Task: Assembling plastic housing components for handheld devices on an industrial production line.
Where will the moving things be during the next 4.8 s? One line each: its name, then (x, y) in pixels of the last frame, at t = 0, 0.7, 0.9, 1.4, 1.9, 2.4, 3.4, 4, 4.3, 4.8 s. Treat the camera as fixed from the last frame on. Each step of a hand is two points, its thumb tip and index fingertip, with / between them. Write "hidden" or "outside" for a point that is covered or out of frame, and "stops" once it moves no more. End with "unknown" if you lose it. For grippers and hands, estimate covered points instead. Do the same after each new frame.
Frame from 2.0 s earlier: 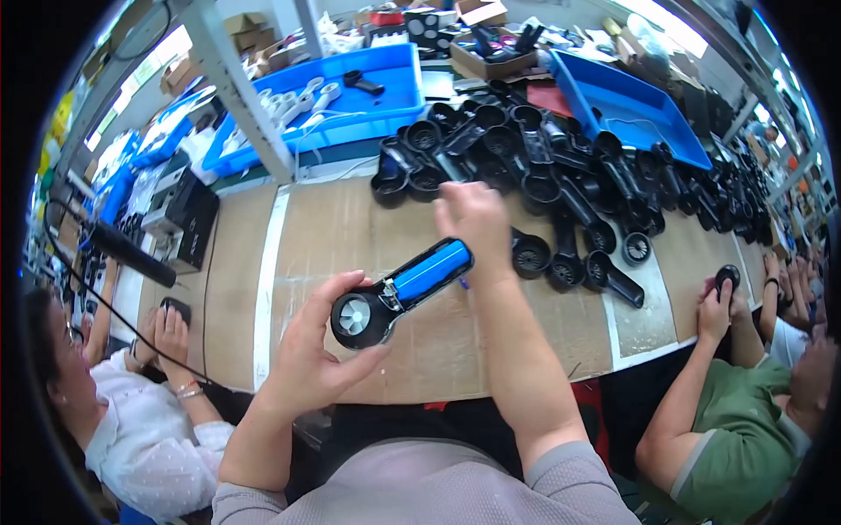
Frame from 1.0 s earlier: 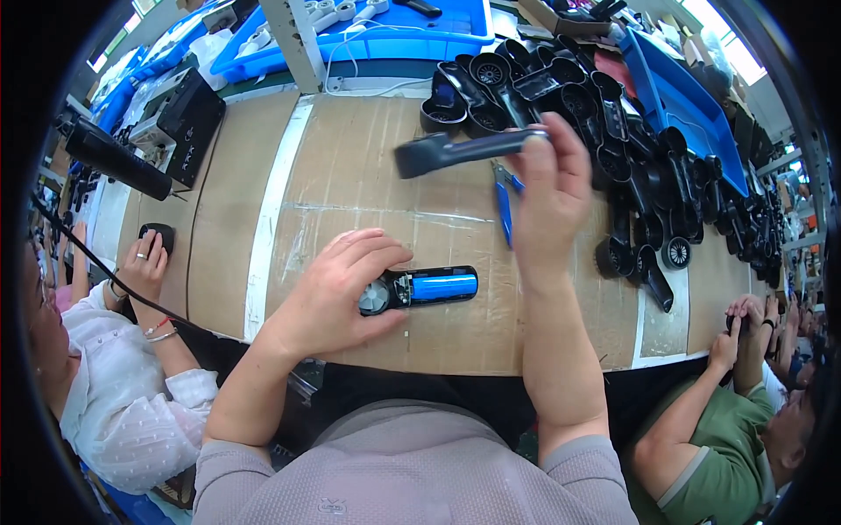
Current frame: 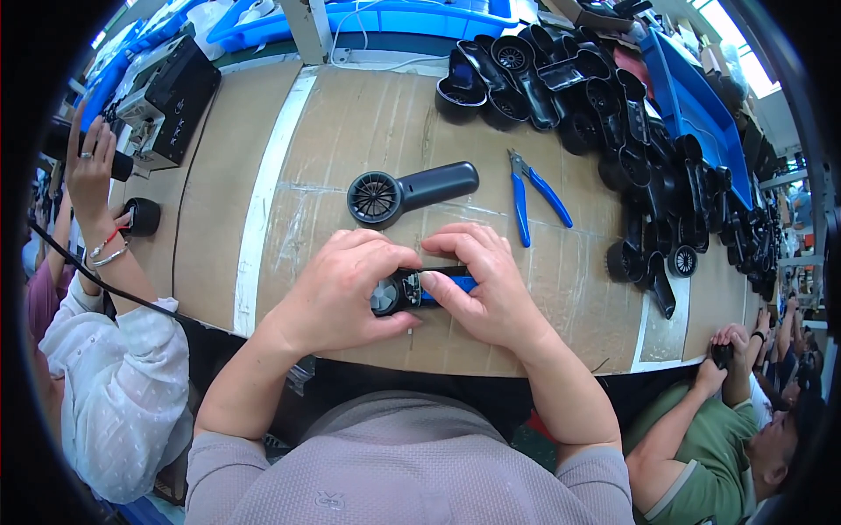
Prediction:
black fan cover with round grille: (410, 192) (410, 192) (410, 192) (410, 192) (410, 192) (470, 197) (416, 289) stops
left hand: (406, 312)/(418, 265) (412, 303)/(416, 271) (411, 301)/(413, 277) (407, 298)/(409, 276) (407, 301)/(406, 277) (411, 301)/(411, 275) (380, 321)/(369, 250) (382, 322)/(374, 252) (382, 323)/(374, 253) (379, 299)/(364, 244)
right hand: (429, 280)/(430, 250) (418, 283)/(422, 254) (416, 283)/(421, 252) (413, 280)/(421, 252) (419, 271)/(422, 239) (484, 235)/(490, 198) (456, 306)/(454, 272) (457, 306)/(455, 271) (457, 306)/(453, 273) (455, 307)/(450, 276)

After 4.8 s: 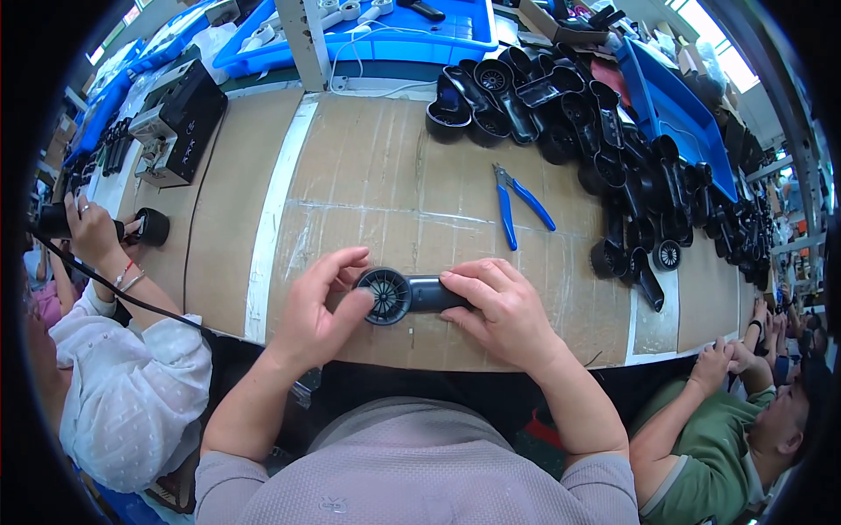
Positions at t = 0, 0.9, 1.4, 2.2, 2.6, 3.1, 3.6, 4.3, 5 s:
black fan body half with blue battery: (413, 302) (429, 299) (433, 293) (435, 275) (421, 293) (419, 292) (404, 281) (463, 298) (466, 306)
black fan cover with round grille: (415, 293) (433, 290) (434, 284) (438, 268) (424, 283) (422, 283) (420, 275) (483, 299) (486, 305)
left hand: (381, 300)/(366, 253) (421, 335)/(382, 273) (420, 316)/(394, 282) (416, 292)/(409, 269) (414, 315)/(403, 259) (418, 312)/(408, 259) (426, 323)/(417, 230) (451, 306)/(476, 260) (461, 315)/(489, 278)
right hand: (451, 309)/(445, 279) (529, 213)/(486, 228) (542, 211)/(510, 240) (549, 208)/(512, 231) (409, 294)/(437, 260) (393, 317)/(423, 259) (406, 298)/(405, 236) (483, 318)/(472, 264) (474, 329)/(461, 280)

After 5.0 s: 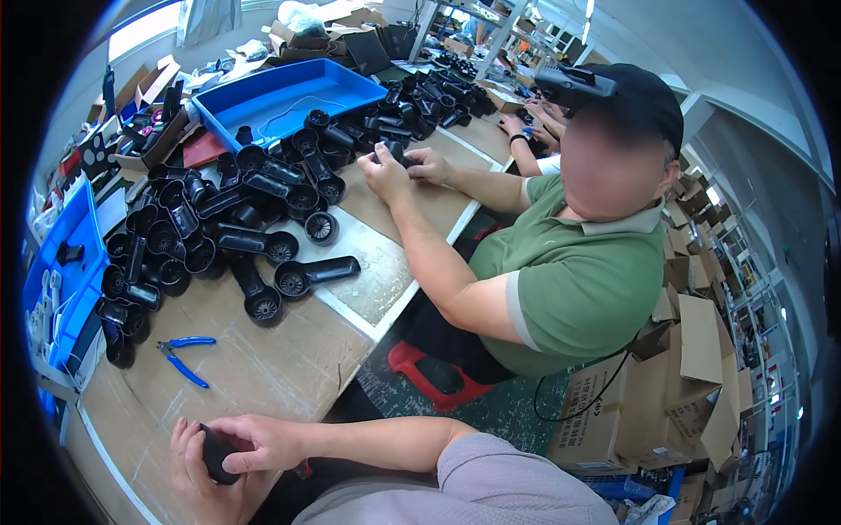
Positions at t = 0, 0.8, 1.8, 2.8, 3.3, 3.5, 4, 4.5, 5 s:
black fan body half with blue battery: (221, 455) (216, 458) (217, 454) (197, 487) (222, 429) (229, 418) (229, 411) (204, 424) (203, 422)
black fan cover with round grille: (219, 448) (215, 450) (211, 446) (189, 479) (215, 418) (223, 408) (223, 401) (197, 420) (200, 415)
left hand: (234, 458)/(204, 432) (237, 462)/(203, 440) (247, 456)/(205, 439) (230, 486)/(175, 481) (242, 439)/(197, 411) (245, 426)/(206, 398) (243, 423)/(206, 393) (233, 451)/(222, 436) (226, 444)/(226, 426)
right hand: (230, 468)/(207, 442) (234, 472)/(205, 442) (240, 483)/(211, 443) (220, 503)/(191, 462) (235, 443)/(217, 406) (243, 428)/(228, 392) (241, 425)/(228, 391) (205, 413)/(191, 381) (240, 431)/(210, 405)

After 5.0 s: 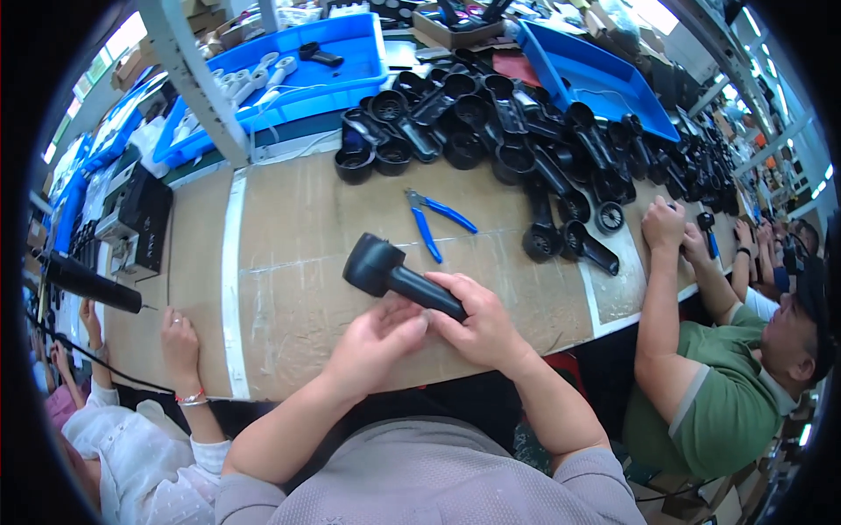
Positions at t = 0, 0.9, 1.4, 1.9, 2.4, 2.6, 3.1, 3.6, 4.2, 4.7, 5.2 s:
black fan body half with blue battery: (401, 283) (428, 325) (446, 331) (451, 330) (452, 334) (453, 330) (456, 328) (456, 328) (440, 333) (440, 337) (438, 328)
black fan cover with round grille: (403, 276) (431, 317) (447, 323) (451, 323) (452, 327) (453, 323) (457, 320) (457, 320) (440, 324) (441, 329) (438, 319)
left hand: (418, 319)/(421, 303) (414, 335)/(421, 301) (428, 339)/(433, 313) (437, 341)/(441, 314) (440, 343)/(446, 318) (440, 341)/(446, 319) (439, 337)/(444, 320) (438, 341)/(445, 320) (434, 345)/(424, 297) (435, 341)/(428, 301) (434, 334)/(426, 301)
right hand: (433, 317)/(425, 276) (453, 340)/(455, 308) (460, 346)/(460, 315) (464, 348)/(462, 315) (464, 347)/(463, 319) (463, 345)/(462, 319) (466, 339)/(462, 314) (466, 342)/(462, 319) (465, 338)/(462, 314) (417, 319)/(433, 317) (459, 336)/(457, 315)

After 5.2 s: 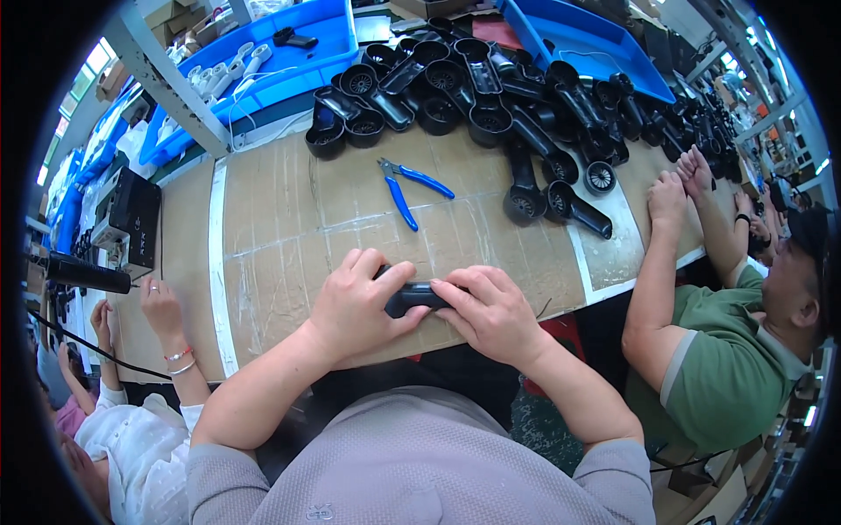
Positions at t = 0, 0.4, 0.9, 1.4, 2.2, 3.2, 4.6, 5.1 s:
black fan body half with blue battery: (418, 298) (427, 300) (425, 296) (416, 301) (387, 269) (289, 303) (361, 125) (381, 131)
black fan cover with round grille: (418, 289) (427, 294) (426, 291) (417, 293) (387, 261) (289, 300) (358, 115) (376, 123)
left hand: (416, 304)/(405, 271) (419, 306)/(424, 283) (417, 308)/(422, 286) (418, 307)/(399, 261) (391, 285)/(367, 242) (297, 177)/(348, 162) (359, 162)/(313, 109) (385, 192)/(340, 137)
right hand: (439, 305)/(436, 284) (440, 305)/(434, 283) (437, 308)/(433, 286) (431, 302)/(434, 283) (392, 258)/(399, 264) (249, 350)/(267, 353) (471, 59)/(437, 74) (487, 54)/(439, 73)

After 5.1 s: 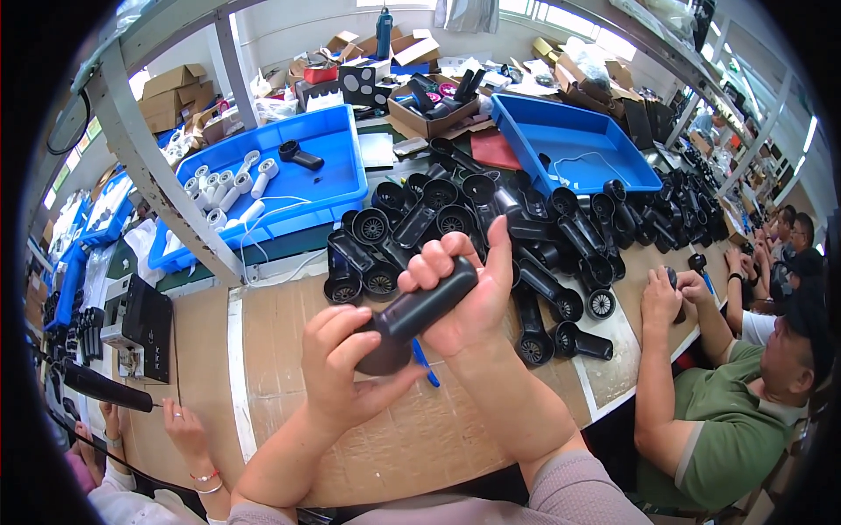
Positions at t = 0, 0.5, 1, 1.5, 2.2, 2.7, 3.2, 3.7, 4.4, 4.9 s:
black fan body half with blue battery: (409, 319) (354, 454) (368, 375) (396, 319) (361, 400) (359, 386) (400, 302) (314, 327) (305, 333) (309, 348)
black fan cover with round grille: (403, 310) (354, 452) (364, 369) (390, 310) (356, 395) (356, 383) (396, 291) (312, 316) (303, 321) (304, 334)
left hand: (413, 369)/(371, 328) (302, 461)/(355, 410) (342, 352)/(347, 315) (393, 354)/(373, 312) (334, 314)/(379, 318) (326, 303)/(370, 305) (314, 327)/(342, 277) (214, 350)/(274, 277) (184, 366)/(250, 283) (184, 393)/(257, 292)
right hand: (501, 222)/(461, 259) (322, 482)/(333, 478) (390, 300)/(367, 348) (464, 222)/(438, 261) (361, 306)/(350, 366) (365, 289)/(355, 349) (517, 218)/(483, 254) (375, 289)/(376, 292) (346, 346)/(332, 305) (337, 358)/(322, 319)

